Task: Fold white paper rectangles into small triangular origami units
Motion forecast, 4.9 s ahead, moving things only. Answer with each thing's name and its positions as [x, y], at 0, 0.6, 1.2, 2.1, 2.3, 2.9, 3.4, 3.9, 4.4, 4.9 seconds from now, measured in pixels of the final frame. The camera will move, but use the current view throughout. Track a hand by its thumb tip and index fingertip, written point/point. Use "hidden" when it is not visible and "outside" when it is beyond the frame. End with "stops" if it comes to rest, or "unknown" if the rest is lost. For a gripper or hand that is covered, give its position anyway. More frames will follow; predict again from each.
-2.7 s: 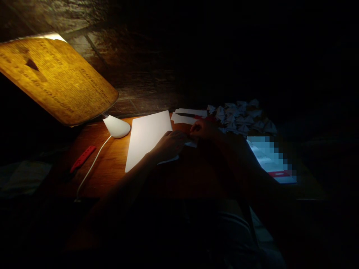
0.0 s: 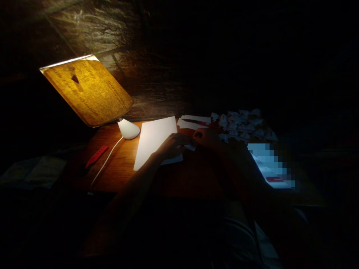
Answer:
small folded white paper: [190, 146] [190, 146] [190, 147] [190, 147] [190, 146] [189, 146] [189, 147] [187, 146] [183, 142] [183, 139]
left hand: [183, 147]/[192, 144] [183, 148]/[191, 146] [183, 148]/[191, 145] [183, 148]/[192, 145] [183, 147]/[191, 144] [183, 147]/[191, 142] [185, 143]/[189, 135] [185, 144]/[187, 134] [187, 141]/[183, 136] [182, 134]/[177, 135]
right hand: [194, 138]/[193, 138] [194, 140]/[193, 138] [194, 139]/[192, 137] [193, 141]/[192, 138] [194, 140]/[193, 138] [195, 139]/[192, 138] [191, 142]/[191, 139] [191, 144]/[191, 138] [182, 143]/[183, 141] [181, 141]/[185, 140]

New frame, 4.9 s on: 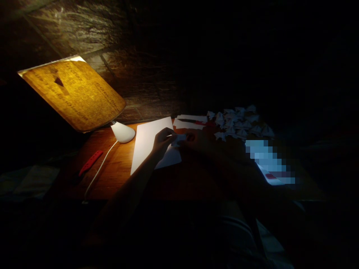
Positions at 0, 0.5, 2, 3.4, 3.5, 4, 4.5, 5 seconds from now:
small folded white paper: [179, 140] [182, 139] [183, 139] [186, 141] stops
left hand: [179, 135]/[174, 136] [182, 136]/[176, 144] [182, 138]/[175, 144] [183, 146]/[191, 144] stops

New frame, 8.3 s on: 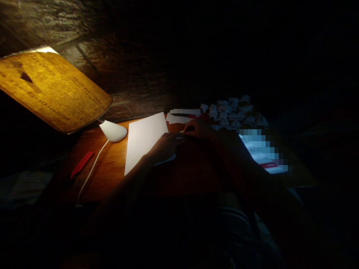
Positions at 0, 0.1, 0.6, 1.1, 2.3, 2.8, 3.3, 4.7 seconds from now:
left hand: [173, 144]/[188, 139] [173, 145]/[187, 139] [173, 146]/[187, 140] [174, 144]/[187, 140] [173, 146]/[189, 140] [173, 146]/[187, 139] [174, 139]/[179, 139] [176, 142]/[181, 141]

